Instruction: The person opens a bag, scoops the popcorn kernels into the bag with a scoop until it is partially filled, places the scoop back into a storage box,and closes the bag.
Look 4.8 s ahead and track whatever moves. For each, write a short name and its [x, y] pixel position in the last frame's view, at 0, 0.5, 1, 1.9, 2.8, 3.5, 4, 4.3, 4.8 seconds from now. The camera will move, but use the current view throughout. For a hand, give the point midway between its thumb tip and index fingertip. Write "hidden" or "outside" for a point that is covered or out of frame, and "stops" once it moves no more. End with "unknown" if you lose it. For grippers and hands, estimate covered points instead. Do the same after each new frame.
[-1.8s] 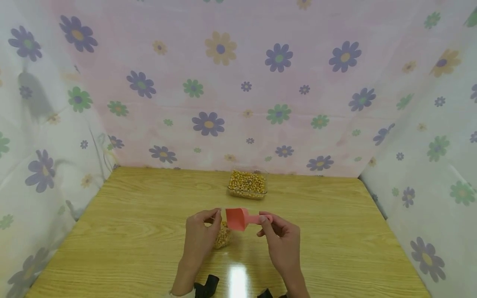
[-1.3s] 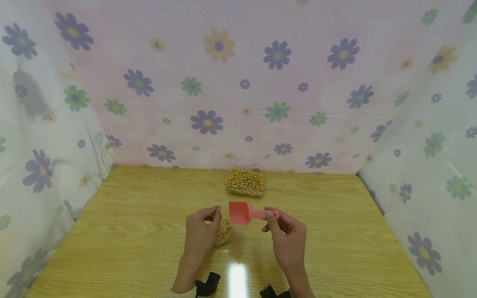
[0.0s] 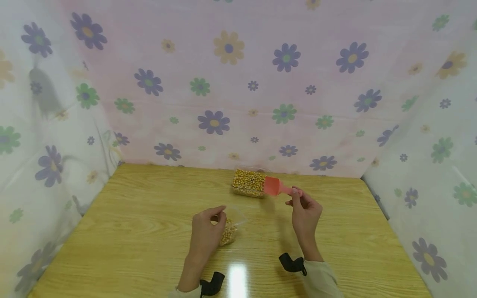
pink plastic scoop: [277, 187] [268, 183] [261, 183] [262, 184] [264, 183] [258, 186] [255, 197] [252, 203] [252, 210]
right hand: [287, 189] [276, 182] [270, 180] [274, 186] [277, 187] [275, 192] [273, 201] [270, 205] [271, 211]

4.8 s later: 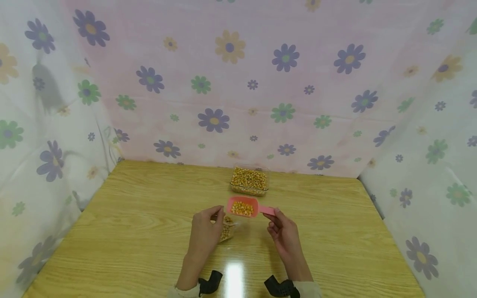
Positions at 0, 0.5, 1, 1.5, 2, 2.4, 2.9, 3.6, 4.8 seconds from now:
pink plastic scoop: [250, 208] [248, 217] [249, 217] [247, 217] [244, 219] [245, 221] [243, 222] [243, 223] [273, 194]
right hand: [269, 208] [266, 214] [267, 213] [263, 213] [260, 215] [259, 217] [256, 219] [257, 219] [287, 195]

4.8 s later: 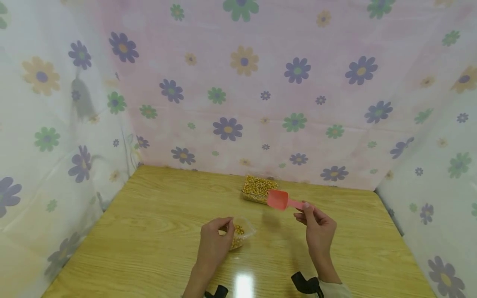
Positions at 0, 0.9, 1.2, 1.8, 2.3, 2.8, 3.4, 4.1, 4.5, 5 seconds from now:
pink plastic scoop: [284, 201] [279, 190] [269, 190] [265, 190] [265, 189] [265, 188] [266, 188] [263, 195] [262, 198] [263, 210]
right hand: [299, 203] [286, 188] [280, 187] [274, 190] [275, 190] [278, 192] [279, 193] [277, 198] [278, 200] [279, 211]

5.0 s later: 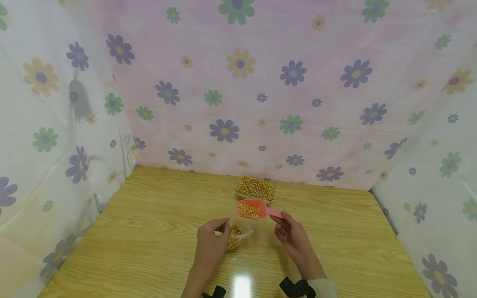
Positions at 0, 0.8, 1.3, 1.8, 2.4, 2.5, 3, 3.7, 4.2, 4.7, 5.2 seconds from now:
pink plastic scoop: [259, 210] [255, 229] [254, 229] [254, 227] [256, 228] [255, 228] [253, 226] [253, 226] [257, 226] [270, 219] [278, 201]
right hand: [276, 211] [273, 227] [272, 226] [271, 225] [273, 225] [273, 225] [270, 224] [266, 223] [272, 224] [286, 217] [290, 199]

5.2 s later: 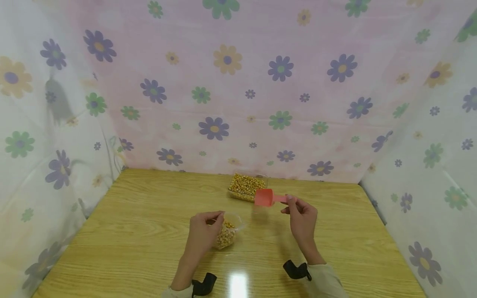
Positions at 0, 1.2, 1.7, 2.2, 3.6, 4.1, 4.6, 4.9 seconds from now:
pink plastic scoop: [270, 198] [264, 186] [261, 189] [259, 190] [260, 189] [261, 194] [259, 204] [258, 212]
right hand: [282, 196] [262, 186] [269, 189] [269, 192] [274, 195] [276, 198] [276, 207] [276, 214]

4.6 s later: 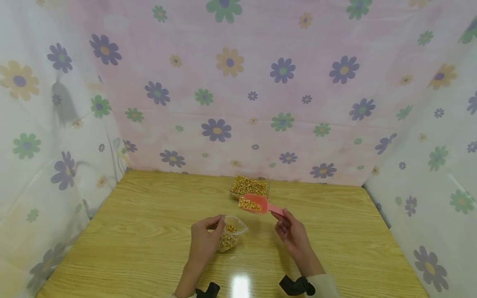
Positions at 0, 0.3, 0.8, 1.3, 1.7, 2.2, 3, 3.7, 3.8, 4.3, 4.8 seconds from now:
pink plastic scoop: [261, 205] [260, 213] [256, 224] [255, 224] [252, 226] [247, 226] [255, 221] [268, 190] [265, 189] [261, 191] [262, 191]
right hand: [278, 209] [278, 216] [274, 223] [273, 223] [269, 224] [261, 222] [267, 217] [282, 188] [279, 187] [273, 190] [277, 199]

